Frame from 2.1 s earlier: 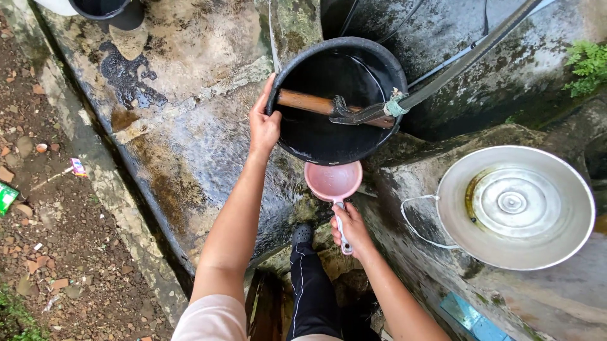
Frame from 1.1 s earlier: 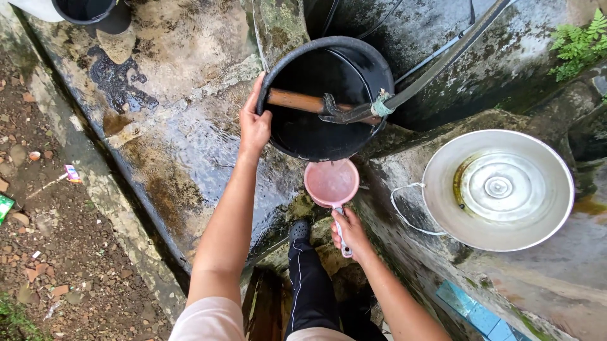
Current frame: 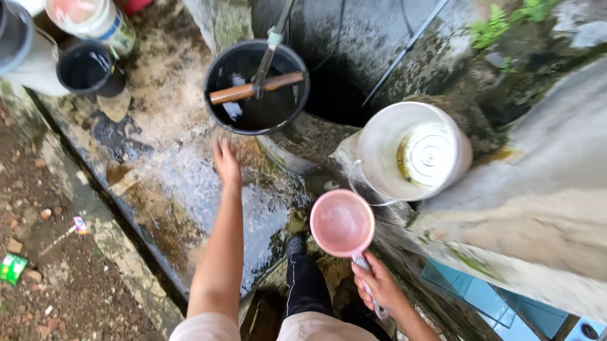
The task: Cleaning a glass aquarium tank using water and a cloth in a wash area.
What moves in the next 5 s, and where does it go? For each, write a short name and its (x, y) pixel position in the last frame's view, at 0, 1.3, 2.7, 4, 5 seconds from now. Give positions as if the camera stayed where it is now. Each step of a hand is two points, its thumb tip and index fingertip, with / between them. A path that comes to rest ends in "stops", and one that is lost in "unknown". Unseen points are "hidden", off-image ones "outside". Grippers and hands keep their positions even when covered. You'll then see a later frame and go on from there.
pink plastic water dipper: (342, 224) outside outside (596, 331) (535, 322)
left hand: (225, 140)/(218, 137) (450, 285)/(446, 272) (440, 283)/(447, 266) (443, 282)/(451, 266) (441, 282)/(441, 275)
right hand: (355, 268)/(351, 258) outside outside outside outside

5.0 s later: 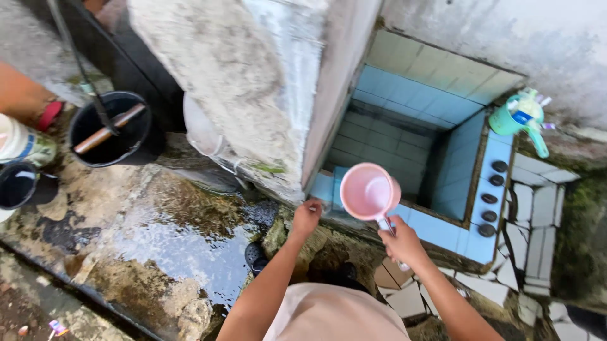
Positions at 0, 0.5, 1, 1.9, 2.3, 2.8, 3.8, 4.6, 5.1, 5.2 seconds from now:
pink plastic water dipper: (369, 192) (255, 221) (200, 177) (184, 171) (187, 170) (201, 172) (197, 170) (205, 171) (223, 185) (227, 191)
black well bucket with wooden crossbar: (114, 130) (114, 130) (114, 130) (133, 123) (146, 132) (148, 131) (152, 133) (128, 121) (128, 112) (128, 112)
left hand: (319, 206)/(319, 201) (217, 206)/(217, 205) (134, 166)/(127, 173) (145, 165)/(137, 158) (149, 170)/(141, 160) (145, 169)/(134, 156) (145, 171)/(133, 157) (133, 157)/(128, 155) (164, 183)/(172, 190) (184, 196)/(190, 200)
right hand: (380, 232)/(383, 225) (282, 246)/(282, 243) (216, 194)/(220, 195) (195, 186)/(200, 186) (196, 184)/(202, 183) (209, 188)/(214, 189) (205, 188)/(209, 188) (217, 192)/(224, 193) (242, 211)/(243, 208) (247, 217)/(248, 212)

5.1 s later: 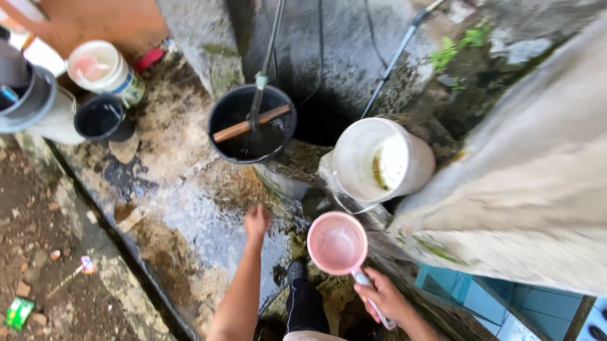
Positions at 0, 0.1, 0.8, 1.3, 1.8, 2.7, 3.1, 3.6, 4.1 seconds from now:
pink plastic water dipper: (338, 243) (344, 256) outside outside outside outside outside outside outside
left hand: (261, 200)/(265, 208) (274, 218)/(278, 224) (396, 273)/(392, 271) (463, 292)/(455, 277) (447, 287)/(454, 273) stops
right hand: (356, 287)/(353, 279) (366, 303)/(361, 290) outside outside outside outside outside outside outside

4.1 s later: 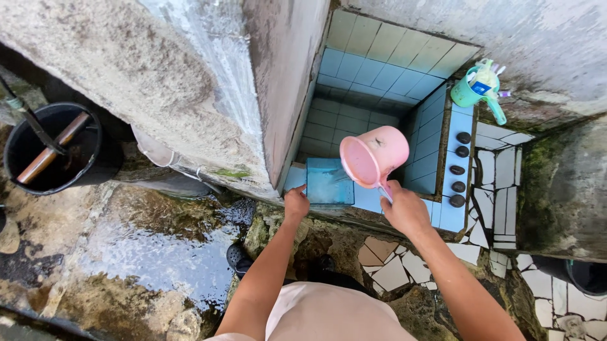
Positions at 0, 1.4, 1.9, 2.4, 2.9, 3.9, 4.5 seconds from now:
pink plastic water dipper: (374, 157) (348, 180) (256, 233) (170, 214) (149, 191) (146, 190) (154, 191)
black well bucket with wooden crossbar: (59, 149) (59, 149) (59, 149) (59, 149) (67, 156) (97, 155) (103, 165)
left hand: (301, 194)/(305, 183) (305, 202)/(300, 192) (213, 231)/(217, 231) (107, 213)/(115, 218) (80, 185)/(83, 190) (110, 197)/(101, 191) (112, 205)/(105, 200)
right hand: (384, 200)/(390, 187) (362, 220)/(366, 211) (290, 253)/(290, 248) (194, 230)/(200, 229) (167, 208)/(173, 207) (160, 202)/(166, 203) (167, 202)/(172, 201)

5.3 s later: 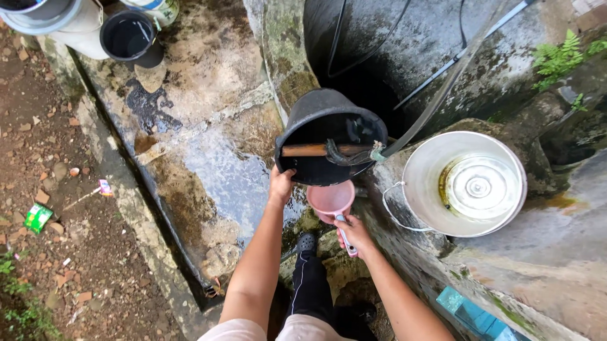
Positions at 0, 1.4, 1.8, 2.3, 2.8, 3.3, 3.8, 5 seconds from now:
pink plastic water dipper: (331, 199) (332, 199) (335, 198) (346, 204) (376, 232) (391, 261) (404, 306) (275, 206)
black well bucket with wooden crossbar: (330, 140) (329, 143) (330, 143) (312, 104) (315, 101) (311, 120) stops
left hand: (295, 170)/(292, 157) (297, 174)/(294, 160) (297, 171)/(294, 157) (291, 140)/(289, 130) (279, 129)/(274, 130) (291, 149)/(287, 149) (319, 214)/(321, 221) (229, 195)/(229, 197)
right hand: (336, 222)/(337, 218) (335, 221)/(335, 222) (338, 222)/(339, 223) (349, 241)/(350, 239) (380, 289)/(380, 277) (397, 328)/(396, 310) outside (299, 263)/(297, 238)

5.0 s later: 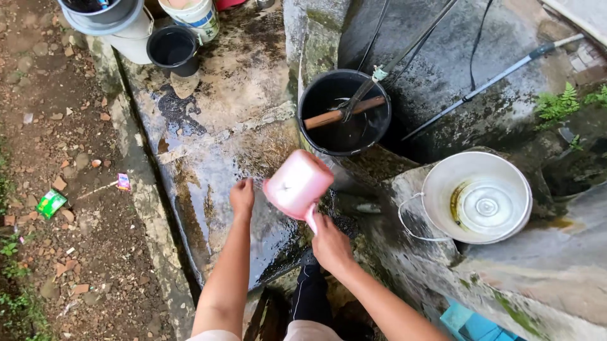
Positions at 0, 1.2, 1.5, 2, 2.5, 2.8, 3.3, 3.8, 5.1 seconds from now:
pink plastic water dipper: (299, 185) (343, 194) (339, 196) (334, 199) (331, 201) (331, 202) (333, 201) (342, 189) (419, 280)
black well bucket with wooden crossbar: (344, 113) (350, 129) (346, 135) (347, 139) (344, 139) (344, 140) (345, 139) (340, 107) (330, 87)
left hand: (251, 177)/(250, 180) (306, 157)/(299, 132) (303, 163)/(296, 140) (303, 163)/(304, 143) (303, 168)/(302, 143) (304, 169)/(303, 144) (303, 165)/(301, 139) (304, 140)/(295, 119) (324, 188)/(327, 191)
right hand: (316, 239)/(315, 217) (347, 219)/(348, 217) (342, 219)/(343, 217) (335, 220)/(336, 220) (333, 224)/(333, 223) (332, 225)/(332, 223) (334, 225)/(334, 224) (343, 223)/(344, 221) outside/(423, 331)

